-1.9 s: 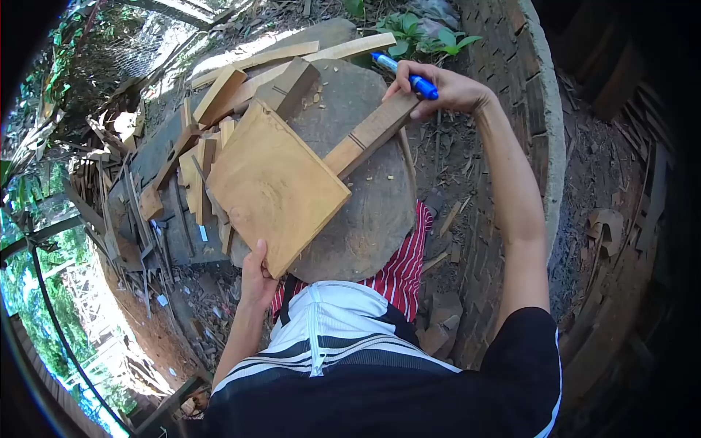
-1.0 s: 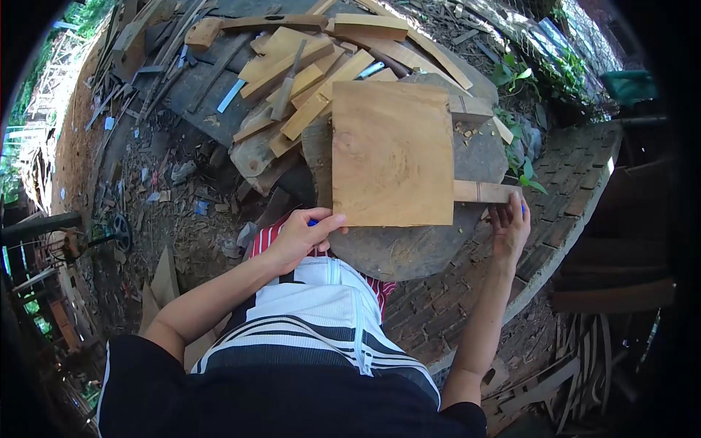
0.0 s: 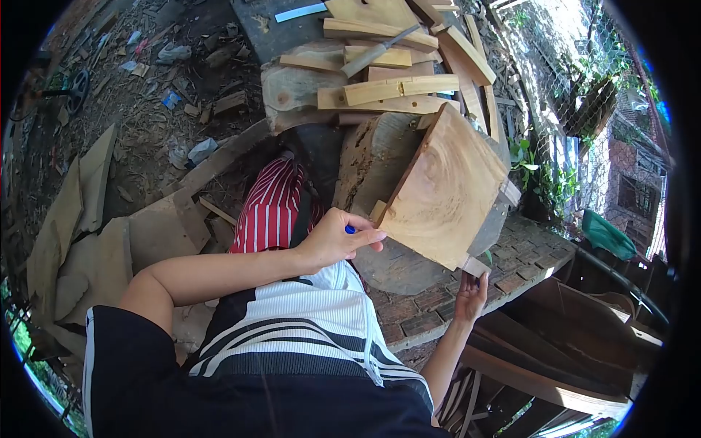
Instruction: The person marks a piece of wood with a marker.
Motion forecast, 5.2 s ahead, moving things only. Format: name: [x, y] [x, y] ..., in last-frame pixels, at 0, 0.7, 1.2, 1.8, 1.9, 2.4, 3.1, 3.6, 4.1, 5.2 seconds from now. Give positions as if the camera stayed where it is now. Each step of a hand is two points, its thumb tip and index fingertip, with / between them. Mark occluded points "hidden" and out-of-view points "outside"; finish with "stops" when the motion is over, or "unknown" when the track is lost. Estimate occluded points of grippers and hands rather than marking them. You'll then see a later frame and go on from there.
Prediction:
square wooden board: [444, 188] [438, 183] [442, 185] [445, 186] [446, 185] [442, 184] [446, 186] [459, 193] [447, 194] [467, 228]
blue marker cap: [350, 230] [351, 233] [353, 237] [351, 235] [352, 234] [352, 234] [350, 212] [359, 222] [365, 207] hidden
left hand: [384, 234]/[382, 240] [383, 236]/[378, 249] [384, 239]/[378, 252] [384, 237]/[377, 252] [384, 237]/[377, 251] [382, 239]/[377, 250] [383, 221]/[376, 194] [388, 229]/[385, 205] [392, 218]/[388, 209] [473, 259]/[472, 243]

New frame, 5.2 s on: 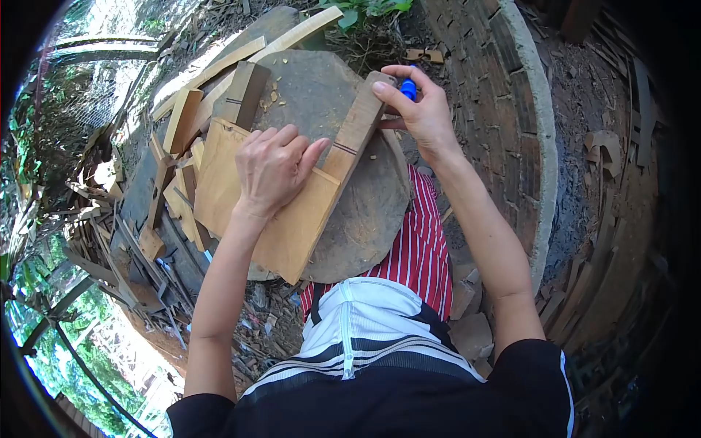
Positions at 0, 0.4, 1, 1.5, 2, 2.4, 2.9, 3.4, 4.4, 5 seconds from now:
square wooden board: [263, 205] [263, 203] [263, 201] [264, 195] [265, 197] [266, 195] [267, 195] [266, 196] [243, 217] [245, 198]
wooden strip with black lines: [343, 157] [343, 157] [343, 157] [336, 166] [332, 165] [333, 165] [334, 163] [333, 164] [319, 172] [311, 158]
blue marker: [410, 88] [411, 89] [458, 103] [330, 127] [328, 124] [329, 125] [328, 125] [328, 125] [337, 110] [390, 144]
left hand: [325, 143]/[297, 159] [324, 141]/[299, 158] [225, 127]/[228, 120] [239, 252]/[250, 258] [256, 250]/[267, 253] [257, 249]/[267, 252] [257, 250]/[266, 255] [257, 249]/[265, 255] [218, 209]/[219, 195] [297, 186]/[266, 153]
right hand: [376, 87]/[382, 75] [377, 88]/[384, 76] [423, 101]/[431, 94] [355, 165]/[317, 147] [350, 165]/[323, 154] [353, 160]/[330, 150] [353, 157]/[334, 149] [355, 156]/[337, 149] [346, 152]/[320, 137] [391, 144]/[377, 119]

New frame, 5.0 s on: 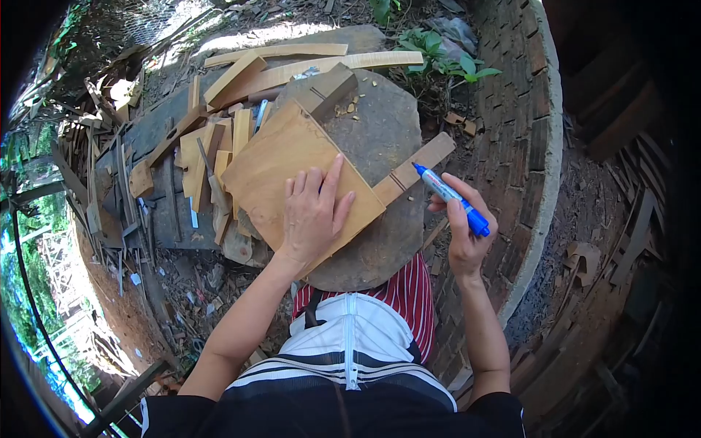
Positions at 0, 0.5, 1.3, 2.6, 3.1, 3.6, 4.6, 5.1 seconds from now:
square wooden board: [298, 184] [308, 180] [288, 195] [289, 194] [287, 194] [288, 193] [291, 196] [287, 206]
blue marker: [450, 198] [435, 197] [384, 222] [367, 166] stops
left hand: [348, 195]/[339, 156] [349, 195]/[339, 155] [228, 167]/[232, 172] [228, 170]/[233, 175] [227, 171]/[235, 169] [226, 171]/[234, 172] [224, 176]/[236, 179] [266, 167]/[253, 141]
right hand: [452, 199]/[448, 176] [434, 191]/[426, 180] [368, 236]/[368, 215] [343, 166]/[351, 154] [341, 168]/[350, 155] [343, 167]/[351, 155] [347, 166]/[353, 154] [343, 174]/[351, 158]

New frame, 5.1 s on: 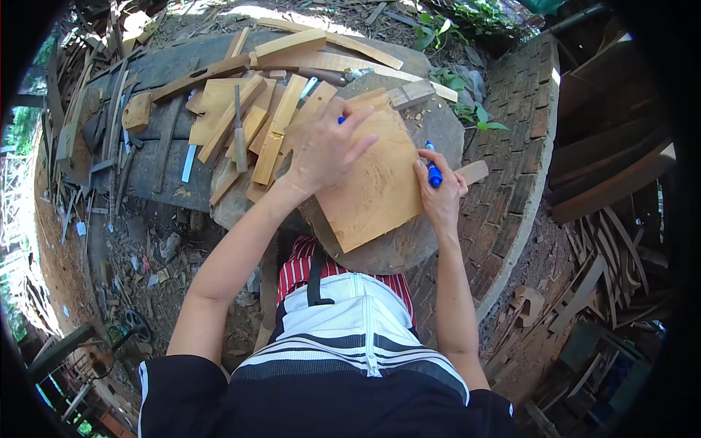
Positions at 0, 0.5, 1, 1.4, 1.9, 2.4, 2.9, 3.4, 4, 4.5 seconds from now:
blue marker: [433, 165] [484, 194] [477, 214] [472, 209] [468, 202] [472, 206] [475, 218] [469, 206] [491, 223] [416, 237]
blue marker cap: [342, 119] [371, 142] [373, 140] [374, 139] [374, 139] [370, 139] [375, 140] [373, 139] [364, 164] [353, 196]
left hand: [364, 133]/[363, 106] [393, 169]/[403, 131] [384, 168]/[397, 129] [382, 169]/[385, 127] [384, 170]/[384, 127] [380, 172]/[384, 127] [387, 169]/[385, 127] [385, 167]/[387, 127] [378, 160]/[393, 120] [358, 219]/[368, 147]
right hand: [416, 165]/[421, 155] [495, 194]/[481, 180] [485, 206]/[472, 206] [472, 201]/[469, 200] [469, 195]/[462, 194] [474, 198]/[466, 201] [474, 209]/[472, 211] [470, 199]/[466, 202] [481, 234]/[490, 212] [424, 234]/[408, 216]

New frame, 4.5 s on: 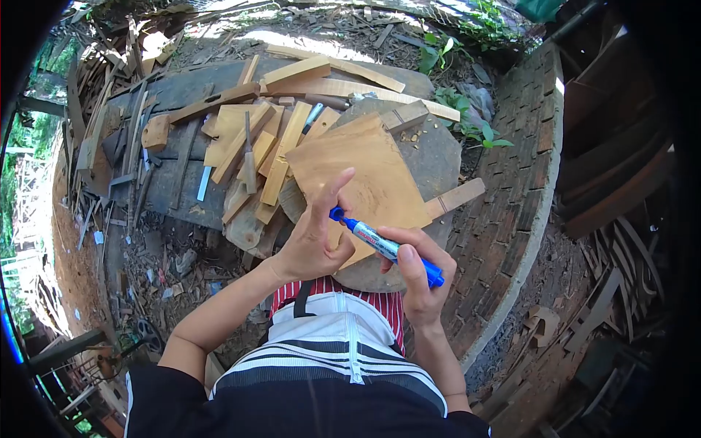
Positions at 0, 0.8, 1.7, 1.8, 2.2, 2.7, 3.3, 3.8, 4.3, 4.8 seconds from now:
square wooden board: [359, 184] [360, 188] [380, 178] [380, 177] [379, 179] [380, 180] [372, 188] [362, 186] [356, 179] [369, 164]
blue marker: [391, 251] [440, 191] [432, 179] [432, 178] [433, 178] [437, 176] [433, 177] [423, 171] [422, 173] [428, 186]
blue marker cap: [336, 214] [295, 231] [315, 229] [316, 228] [314, 229] [314, 230] [311, 233] [304, 228] stops
left hand: [345, 235]/[346, 169] [310, 218]/[320, 223] [329, 225]/[330, 228] [329, 225]/[330, 228] [328, 225]/[330, 227] [330, 224]/[331, 226] [331, 227]/[332, 231] [330, 222]/[326, 216] [330, 226]/[327, 228] [328, 228]/[324, 231]
right hand: [398, 248]/[384, 231] [419, 175]/[423, 168] [405, 159]/[408, 162] [406, 160]/[408, 162] [406, 158]/[409, 160] [410, 161]/[413, 161] [407, 160]/[411, 158] [406, 160]/[409, 159] [406, 161]/[410, 158] [405, 167]/[411, 157]

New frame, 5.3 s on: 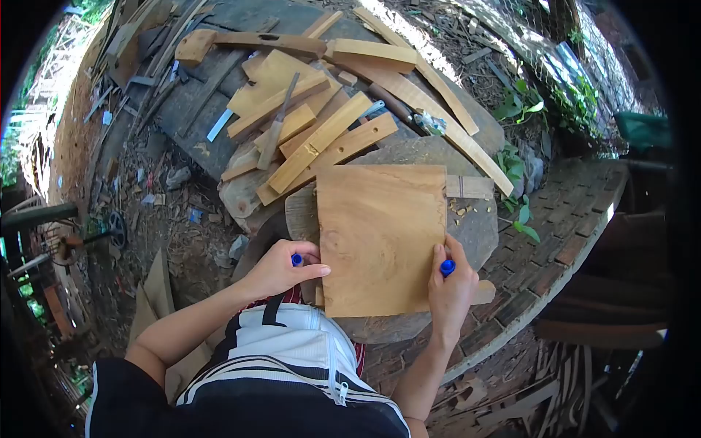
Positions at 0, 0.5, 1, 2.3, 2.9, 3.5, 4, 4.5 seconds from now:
square wooden board: [382, 239] [381, 236] [381, 237] [383, 244] [384, 244] [369, 248] [368, 246] [364, 250]
wooden strip with black lines: [482, 292] [482, 292] [482, 292] [447, 295] [456, 282] [462, 280] [462, 275] [462, 284]
blue marker: [447, 269] [459, 276] [461, 277] [470, 304] [488, 289] [486, 290] [483, 284] [482, 293]
blue marker cap: [297, 260] [307, 259] [293, 265] hidden [311, 275] [314, 268] stops
left hand: [327, 271]/[323, 267] [324, 272]/[325, 263] [308, 271]/[316, 262] [333, 274]/[332, 279] [339, 280]/[339, 281] [336, 277]/[336, 283] [337, 278]/[336, 277] [335, 277]/[331, 281]
right hand: [441, 247]/[447, 235] [443, 243]/[444, 245] [446, 244]/[449, 244] [461, 307]/[464, 287] [479, 296]/[477, 273] [476, 293]/[471, 269] [473, 289]/[468, 264] [470, 298]/[468, 275]

